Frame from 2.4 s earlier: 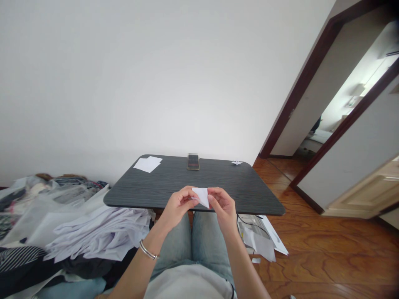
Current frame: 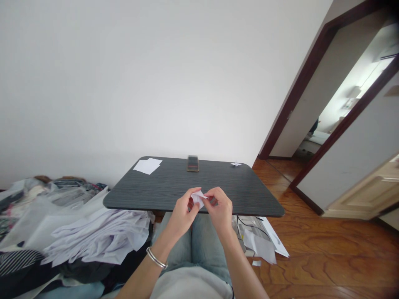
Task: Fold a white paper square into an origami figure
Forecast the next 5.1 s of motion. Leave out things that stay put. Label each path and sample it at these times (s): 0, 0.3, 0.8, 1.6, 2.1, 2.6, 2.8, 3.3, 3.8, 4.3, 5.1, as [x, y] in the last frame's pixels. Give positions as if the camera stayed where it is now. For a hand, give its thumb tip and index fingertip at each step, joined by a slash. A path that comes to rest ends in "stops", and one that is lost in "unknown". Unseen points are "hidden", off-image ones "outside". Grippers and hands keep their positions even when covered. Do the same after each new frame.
left hand: [199, 203]/[202, 190] [194, 197]/[197, 188] [194, 196]/[195, 188] [193, 198]/[195, 187] [196, 197]/[202, 190] [203, 199]/[203, 189] [202, 199]/[202, 189] [201, 197]/[201, 187] [200, 197]/[199, 188] [203, 198]/[201, 190] [201, 195]/[198, 188]

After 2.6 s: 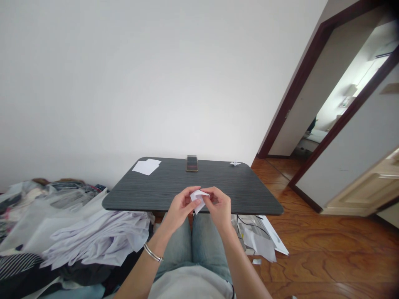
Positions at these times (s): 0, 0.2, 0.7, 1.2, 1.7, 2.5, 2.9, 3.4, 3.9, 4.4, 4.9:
left hand: [201, 199]/[201, 189] [201, 198]/[201, 188] [200, 197]/[200, 187] [199, 196]/[198, 188] [202, 198]/[200, 190] [200, 194]/[197, 188] [199, 195]/[196, 188] [197, 196]/[193, 188] [199, 199]/[196, 187] [198, 198]/[196, 196] [195, 192]/[195, 193]

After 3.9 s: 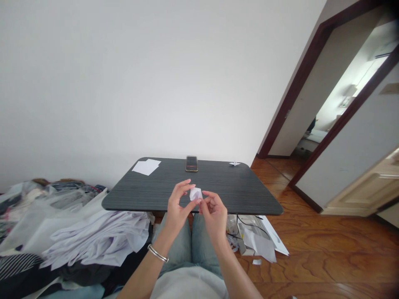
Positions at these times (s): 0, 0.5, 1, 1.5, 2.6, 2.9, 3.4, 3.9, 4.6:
partly folded white origami paper: [196, 195] [193, 196] [194, 196] [194, 199] [195, 199] [196, 202] stops
left hand: [198, 199]/[195, 187] [197, 198]/[194, 196] [194, 192]/[193, 193] [197, 197]/[197, 193] [195, 197]/[198, 192] [193, 194]/[196, 191] [196, 197]/[198, 192] [196, 196]/[199, 192] [196, 200]/[199, 196]

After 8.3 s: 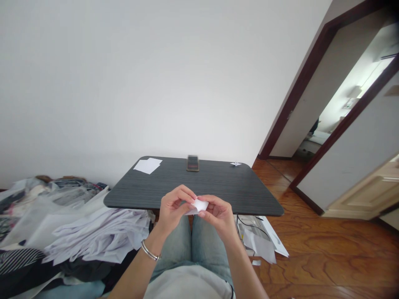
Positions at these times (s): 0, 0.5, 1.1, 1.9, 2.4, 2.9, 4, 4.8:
partly folded white origami paper: [199, 207] [199, 208] [199, 209] [200, 210] [199, 213] [199, 218] [200, 207] [200, 199]
left hand: [195, 205]/[194, 206] [199, 204]/[197, 203] [200, 196]/[200, 196] [203, 201]/[205, 202] [202, 204]/[207, 208] [203, 208]/[210, 215] [201, 199]/[199, 199] [203, 197]/[195, 191]
right hand: [198, 214]/[198, 200] [200, 208]/[197, 201] [203, 204]/[196, 198] [201, 205]/[199, 194] [199, 208]/[201, 205] [198, 212]/[202, 210] [207, 200]/[205, 201] [207, 198]/[206, 196]

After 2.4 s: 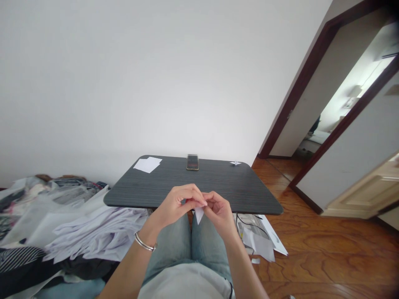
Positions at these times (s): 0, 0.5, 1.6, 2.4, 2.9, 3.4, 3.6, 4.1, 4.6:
partly folded white origami paper: [199, 212] [199, 216] [200, 206] [200, 197] [201, 199] [201, 204] stops
left hand: [202, 202]/[207, 207] [203, 206]/[210, 213] [200, 197]/[199, 197] [203, 195]/[195, 190] [204, 201]/[205, 192] [205, 206]/[209, 195] [206, 207]/[209, 195] stops
right hand: [199, 206]/[201, 203] [198, 211]/[202, 208] [207, 198]/[205, 200] [206, 196]/[206, 194] [205, 199]/[205, 196] [206, 205]/[202, 206] [207, 206]/[202, 207] [205, 210]/[201, 212] [207, 210]/[200, 213]

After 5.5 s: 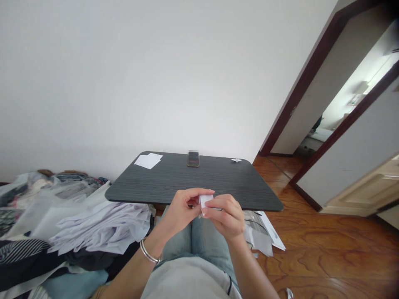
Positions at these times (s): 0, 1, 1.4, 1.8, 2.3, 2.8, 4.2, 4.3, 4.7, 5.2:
partly folded white origami paper: [206, 203] [207, 202] [206, 198] [204, 194] [202, 193] stops
left hand: [210, 208]/[214, 194] [211, 207]/[215, 195] [204, 199]/[212, 188] [199, 195]/[208, 184] [195, 193]/[206, 183] [197, 194]/[205, 183] [193, 192]/[201, 184] stops
right hand: [207, 211]/[201, 215] [212, 212]/[205, 218] [206, 215]/[210, 210] [210, 207]/[209, 206] [210, 206]/[208, 205] [208, 208]/[207, 207] [208, 202]/[208, 200] stops

